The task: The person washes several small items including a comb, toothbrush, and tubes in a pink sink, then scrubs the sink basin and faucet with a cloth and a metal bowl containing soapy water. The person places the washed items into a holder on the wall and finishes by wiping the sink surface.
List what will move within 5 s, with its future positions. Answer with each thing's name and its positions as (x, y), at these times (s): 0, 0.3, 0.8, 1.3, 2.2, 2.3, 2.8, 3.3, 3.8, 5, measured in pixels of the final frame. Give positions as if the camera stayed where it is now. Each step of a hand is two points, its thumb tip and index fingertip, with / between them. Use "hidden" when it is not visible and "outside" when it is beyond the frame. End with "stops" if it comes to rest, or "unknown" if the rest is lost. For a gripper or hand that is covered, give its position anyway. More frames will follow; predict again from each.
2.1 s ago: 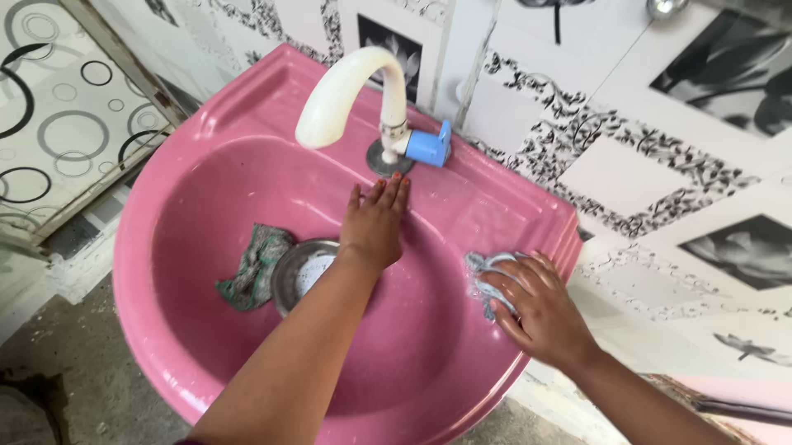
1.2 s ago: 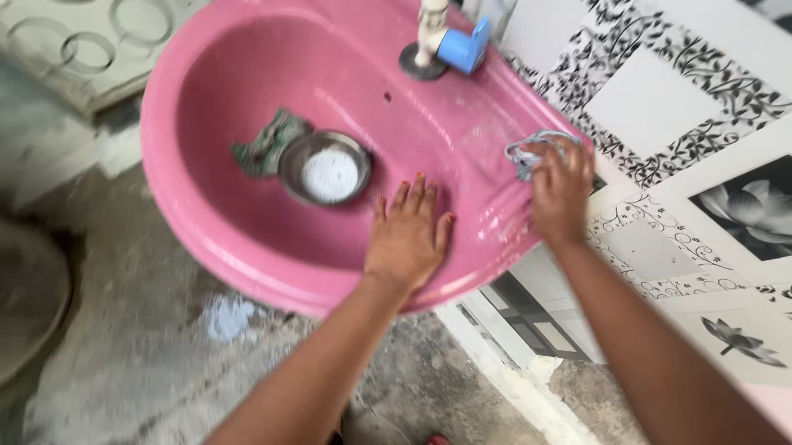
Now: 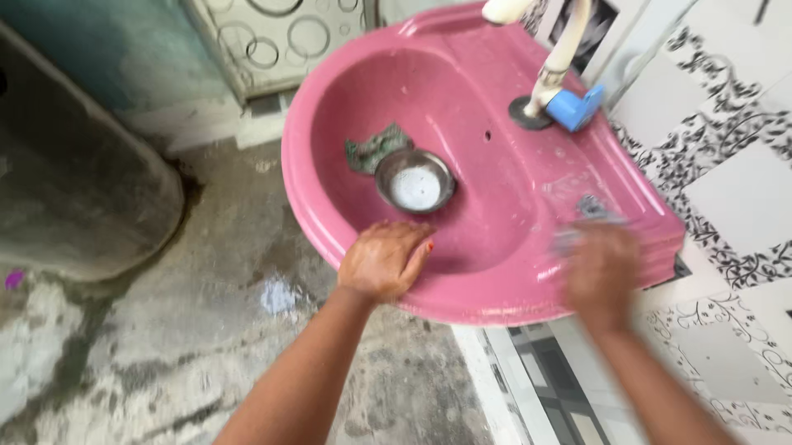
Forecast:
light blue-grey cloth: (584, 225) (434, 261) (627, 233) (629, 241) (420, 277) (438, 273) (334, 214) (321, 221) (285, 144) (412, 145)
left hand: (428, 243)/(429, 223) (421, 232)/(421, 218) (421, 240)/(423, 230) (423, 247)/(426, 224) (414, 248)/(422, 223) (407, 247)/(414, 222) (313, 155)/(336, 144) (278, 148)/(280, 144) (265, 135)/(253, 137) (331, 112)/(303, 83)
right hand: (570, 242)/(557, 240) (438, 286)/(434, 261) (608, 252)/(648, 233) (592, 260)/(639, 246) (406, 296)/(413, 258) (441, 310)/(434, 267) (322, 253)/(326, 215) (325, 251)/(316, 236) (305, 187)/(299, 166) (428, 145)/(413, 138)

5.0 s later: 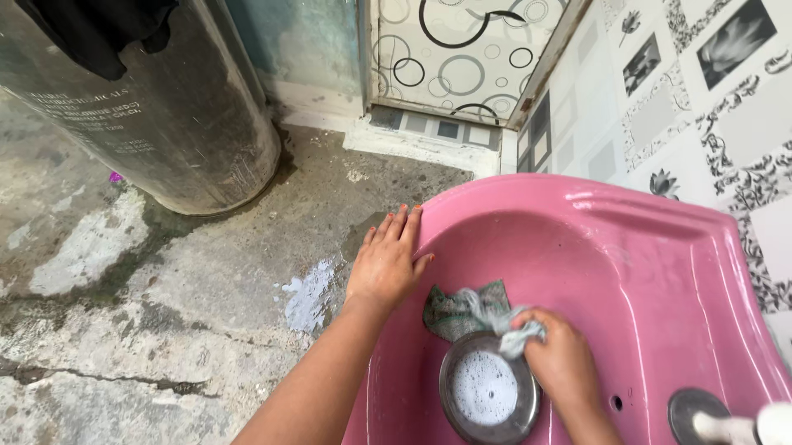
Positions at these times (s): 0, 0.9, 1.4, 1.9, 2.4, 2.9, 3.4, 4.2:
light blue-grey cloth: (507, 325) (696, 250) (681, 248) (540, 207) (698, 280) (687, 287) (639, 249) (486, 289)
left hand: (429, 255)/(413, 205) (460, 238)/(455, 191) (526, 208)/(529, 173) (525, 195)/(536, 169) (526, 188)/(535, 161) (530, 193)/(538, 165) (527, 192)/(535, 165) (466, 220)/(473, 181)
right hand: (528, 339)/(513, 315) (634, 259)/(691, 255) (634, 254)/(694, 246) (557, 196)/(581, 171) (668, 303)/(710, 295) (667, 294)/(715, 283) (622, 268)/(637, 260) (516, 282)/(509, 276)

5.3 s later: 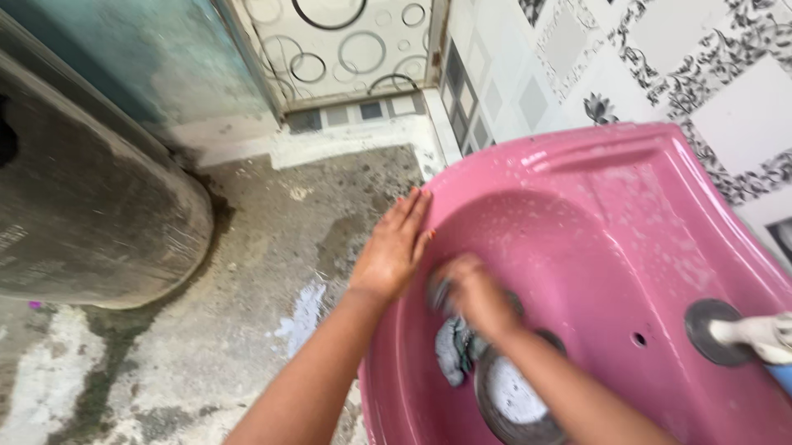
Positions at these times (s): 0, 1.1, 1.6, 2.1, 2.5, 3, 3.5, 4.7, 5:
light blue-grey cloth: (449, 340) (508, 392) (549, 410) (523, 418) (527, 384) outside outside outside (789, 291)
small steel bowl: (522, 389) (522, 389) (522, 389) (520, 397) (521, 394) outside stops
left hand: (431, 233)/(424, 192) (444, 365)/(454, 343) (552, 383)/(551, 378) (500, 383)/(500, 376) (482, 387)/(476, 362) (611, 370)/(604, 344) (758, 436)/(746, 396) outside outside
right hand: (458, 293)/(443, 279) (518, 405)/(505, 366) (569, 412)/(554, 387) (520, 418)/(517, 377) (533, 427)/(513, 392) outside outside (789, 316)/outside (761, 299)/(789, 278)

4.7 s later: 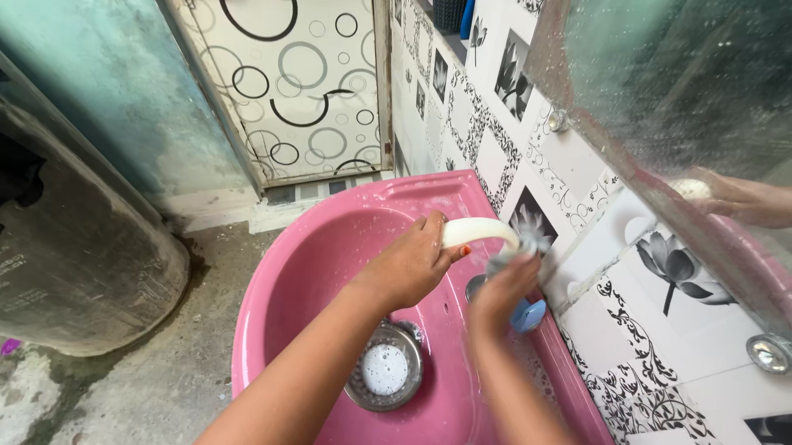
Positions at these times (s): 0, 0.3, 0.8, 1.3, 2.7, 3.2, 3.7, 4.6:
light blue-grey cloth: (520, 251) (499, 245) (471, 303) (502, 346) outside outside outside (259, 375)
left hand: (468, 248)/(442, 235) (462, 248)/(438, 235) (465, 258)/(446, 241) (440, 268)/(430, 231) (309, 441)/(306, 404) (275, 438)/(289, 394) (255, 420)/(274, 385) (228, 295)/(230, 280)
right hand: (500, 260)/(531, 244) (482, 249)/(503, 239) (479, 313)/(484, 298) (512, 377)/(507, 334) outside outside/(290, 419) outside (241, 401)/(240, 367)

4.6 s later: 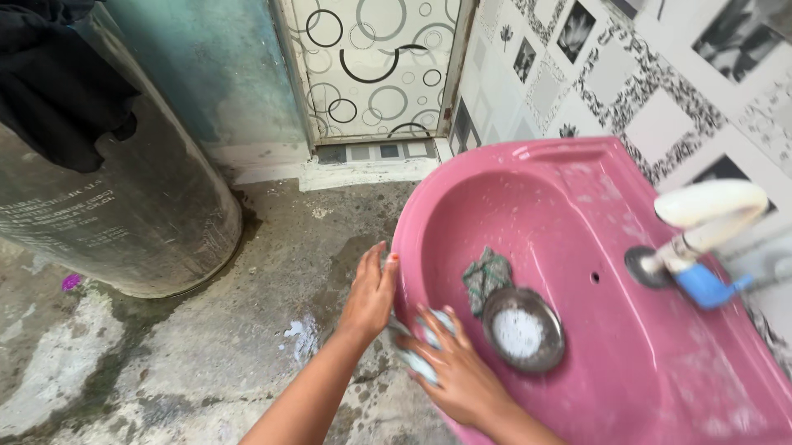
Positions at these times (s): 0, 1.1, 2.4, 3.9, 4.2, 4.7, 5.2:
light blue-grey cloth: (422, 346) (497, 177) (526, 294) (539, 309) (539, 309) (502, 338) (530, 390)
small steel bowl: (523, 330) (523, 330) (523, 330) (493, 272) (508, 257) (511, 275) (511, 275)
left hand: (393, 259)/(380, 242) (423, 242)/(399, 214) (423, 244)/(405, 214) stops
right hand: (410, 372)/(400, 336) (483, 200)/(492, 164) (531, 291)/(523, 284) (515, 274)/(514, 268) (531, 276)/(546, 257) (489, 367)/(510, 332) (552, 374)/(546, 378)

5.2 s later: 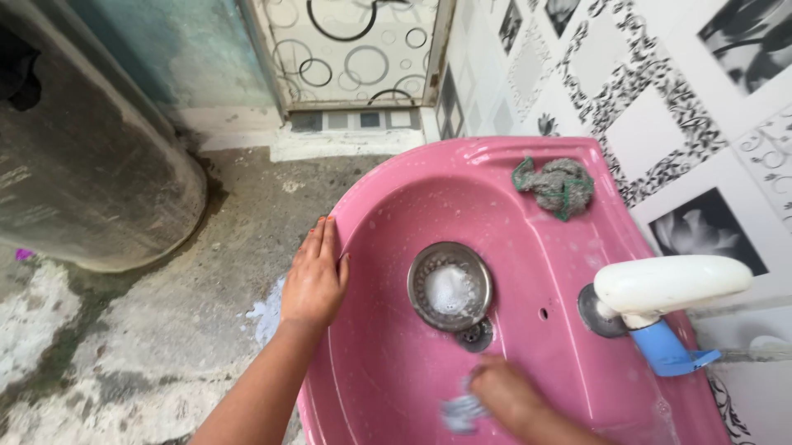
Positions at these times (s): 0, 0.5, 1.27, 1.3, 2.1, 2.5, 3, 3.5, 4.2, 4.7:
light blue-grey cloth: (463, 412) (475, 358) (445, 320) (445, 324) (699, 293) (757, 250) (692, 286) (649, 309) (659, 320) (666, 329)
left hand: (346, 254)/(325, 216) (338, 260)/(346, 217) (349, 268)/(360, 229) (352, 267)/(362, 228) (688, 281)/(659, 238) (651, 238)/(623, 235) (655, 228)/(616, 256) (651, 239)/(612, 269) (624, 236)/(602, 258) (601, 234)/(589, 273)
right hand: (491, 389)/(486, 393) (488, 341)/(474, 340) (455, 327)/(447, 311) (464, 333)/(453, 316) (699, 217)/(666, 230) (682, 239)/(658, 228) (672, 263)/(629, 260) (624, 297)/(614, 269) (675, 294)/(670, 251) (638, 314)/(666, 296)

